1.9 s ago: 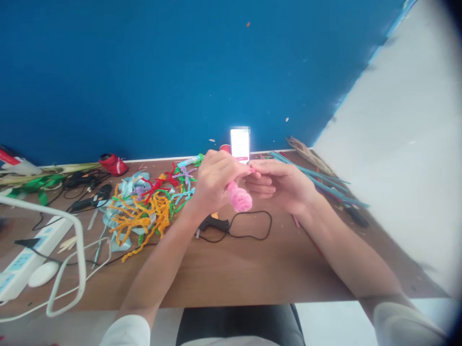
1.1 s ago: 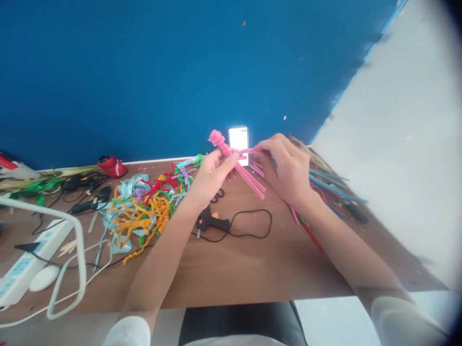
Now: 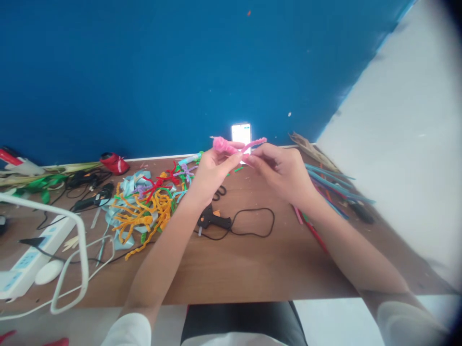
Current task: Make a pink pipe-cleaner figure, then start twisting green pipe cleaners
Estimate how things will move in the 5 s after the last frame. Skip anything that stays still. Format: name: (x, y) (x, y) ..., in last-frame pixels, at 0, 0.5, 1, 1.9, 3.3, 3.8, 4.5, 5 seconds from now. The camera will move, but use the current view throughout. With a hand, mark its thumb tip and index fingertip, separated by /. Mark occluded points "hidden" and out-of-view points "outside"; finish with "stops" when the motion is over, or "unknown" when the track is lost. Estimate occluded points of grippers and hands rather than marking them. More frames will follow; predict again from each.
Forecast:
pink pipe-cleaner figure: (236, 150) (244, 161) (242, 158) (239, 154) (246, 162) (252, 166) (246, 160) (249, 153)
left hand: (247, 152)/(244, 154) (248, 168)/(250, 174) (245, 164)/(243, 175) (240, 154)/(241, 165) (245, 161)/(246, 156) (248, 164)/(245, 152) (242, 171)/(260, 155) (251, 160)/(240, 170)
right hand: (248, 159)/(248, 166) (257, 159)/(254, 162) (262, 161)/(250, 166) (248, 165)/(253, 172) (250, 161)/(245, 169) (255, 162)/(253, 172) (251, 160)/(250, 169) (249, 168)/(258, 180)

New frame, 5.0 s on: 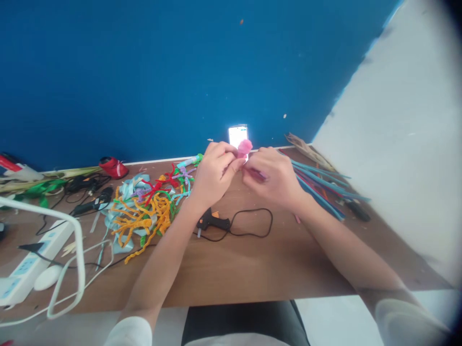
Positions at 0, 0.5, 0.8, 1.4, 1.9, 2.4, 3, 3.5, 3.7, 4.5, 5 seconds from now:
pink pipe-cleaner figure: (244, 154) (240, 166) (243, 160) (250, 158) (244, 158) (233, 162) (245, 162) (247, 164) (249, 159) (242, 169) (231, 162)
left hand: (246, 160)/(236, 171) (234, 163)/(243, 160) (245, 167)/(245, 166) (244, 167)/(244, 150) (248, 166)/(242, 166) (236, 153)/(235, 167) (247, 164)/(238, 173) (243, 162)/(241, 158) (246, 167)/(244, 161) (236, 163)/(242, 155) (242, 158)/(234, 174)
right hand: (245, 168)/(254, 180) (246, 164)/(250, 172) (247, 159)/(254, 169) (253, 159)/(259, 168) (245, 168)/(256, 178) (240, 168)/(243, 177) (243, 167)/(253, 177) (245, 162)/(251, 172) (241, 165)/(250, 174) (243, 168)/(250, 175) (245, 168)/(248, 179)

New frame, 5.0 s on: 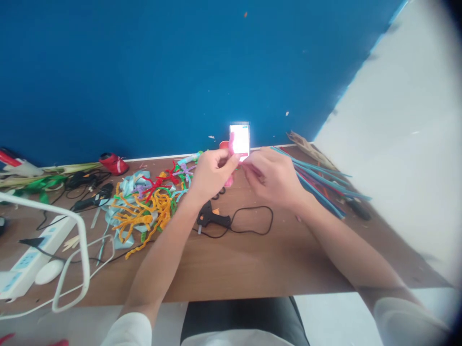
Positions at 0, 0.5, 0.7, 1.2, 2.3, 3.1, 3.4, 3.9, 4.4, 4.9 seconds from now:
pink pipe-cleaner figure: (233, 159) (242, 157) (246, 157) (236, 157) (239, 154) (242, 168) (244, 170) (243, 154) (242, 169) (246, 160)
left hand: (244, 154)/(235, 171) (240, 154)/(238, 144) (245, 164)/(245, 152) (246, 150)/(240, 171) (246, 153)/(238, 172) (243, 166)/(246, 164) (244, 167)/(246, 170) (244, 153)/(240, 162) (238, 163)/(241, 166) (240, 161)/(238, 170)
right hand: (246, 165)/(249, 176) (247, 154)/(247, 162) (246, 158)/(251, 167) (247, 164)/(248, 173) (250, 162)/(256, 176) (250, 167)/(254, 173) (248, 167)/(257, 177) (253, 148)/(248, 164) (243, 168)/(249, 180) (247, 162)/(246, 169)

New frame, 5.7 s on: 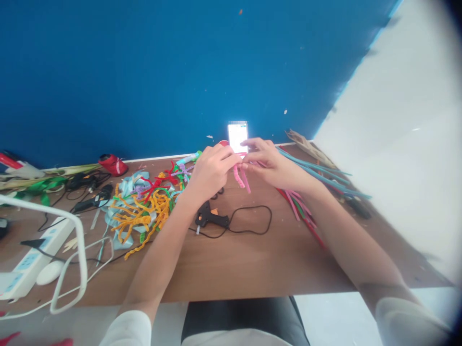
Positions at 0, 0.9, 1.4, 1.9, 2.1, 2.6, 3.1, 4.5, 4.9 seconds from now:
pink pipe-cleaner figure: (240, 168) (235, 157) (238, 171) (226, 152) (235, 154) (237, 168) (236, 165) (228, 157) (237, 157)
left hand: (235, 163)/(238, 167) (238, 157)/(233, 167) (228, 164)/(237, 169) (239, 153)/(234, 165) (238, 150)/(235, 162) (237, 161)/(239, 168) (236, 165)/(231, 173) (242, 157)/(231, 170) (240, 156)/(239, 165)
right hand: (240, 167)/(240, 174) (240, 161)/(247, 172) (240, 167)/(241, 175) (242, 164)/(236, 166) (256, 142)/(247, 140) (240, 170)/(245, 175) (244, 164)/(247, 174) (247, 163)/(243, 170) (265, 134)/(264, 145)

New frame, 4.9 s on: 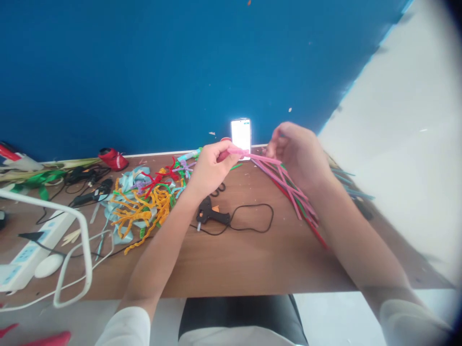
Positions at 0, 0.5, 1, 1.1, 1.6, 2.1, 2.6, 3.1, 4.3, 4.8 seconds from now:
pink pipe-cleaner figure: (242, 153) (239, 162) (239, 150) (231, 152) (243, 164) (245, 160) (238, 151) (241, 157) (241, 165) (237, 153)
left hand: (245, 152)/(244, 162) (235, 155)/(240, 162) (248, 147)/(238, 165) (249, 147)/(237, 166) (247, 159)/(242, 167) (251, 158)/(243, 171) (244, 147)/(238, 160) (242, 154)/(239, 164) (242, 159)/(237, 167) (240, 145)/(237, 157)
right hand: (272, 129)/(271, 141) (243, 157)/(242, 162) (247, 156)/(247, 160) (249, 159)/(245, 164) (248, 161)/(252, 168) (248, 167)/(259, 173) (246, 148)/(247, 168) (243, 157)/(245, 155) (246, 159)/(254, 168) (251, 151)/(245, 170)

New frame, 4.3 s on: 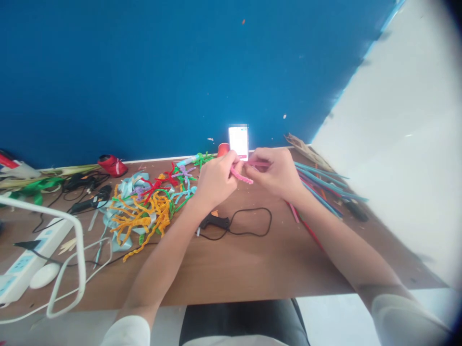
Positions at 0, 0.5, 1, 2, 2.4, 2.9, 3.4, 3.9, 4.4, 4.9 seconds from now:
pink pipe-cleaner figure: (240, 170) (236, 159) (239, 168) (235, 165) (239, 162) (240, 169) (235, 172) (237, 161) stops
left hand: (241, 164)/(236, 172) (238, 151)/(235, 162) (240, 160)/(242, 162) (241, 161)/(239, 167) (247, 158)/(242, 169) (245, 160)/(239, 169) (249, 165)/(237, 175) (246, 157)/(244, 161) (245, 162)/(239, 168) (248, 156)/(242, 170)
right hand: (245, 165)/(252, 173) (249, 157)/(243, 175) (242, 165)/(245, 172) (242, 161)/(238, 157) (253, 161)/(243, 165) (244, 164)/(247, 166) (249, 164)/(256, 174) (252, 152)/(245, 160) (243, 161)/(244, 162) (254, 162)/(243, 168)

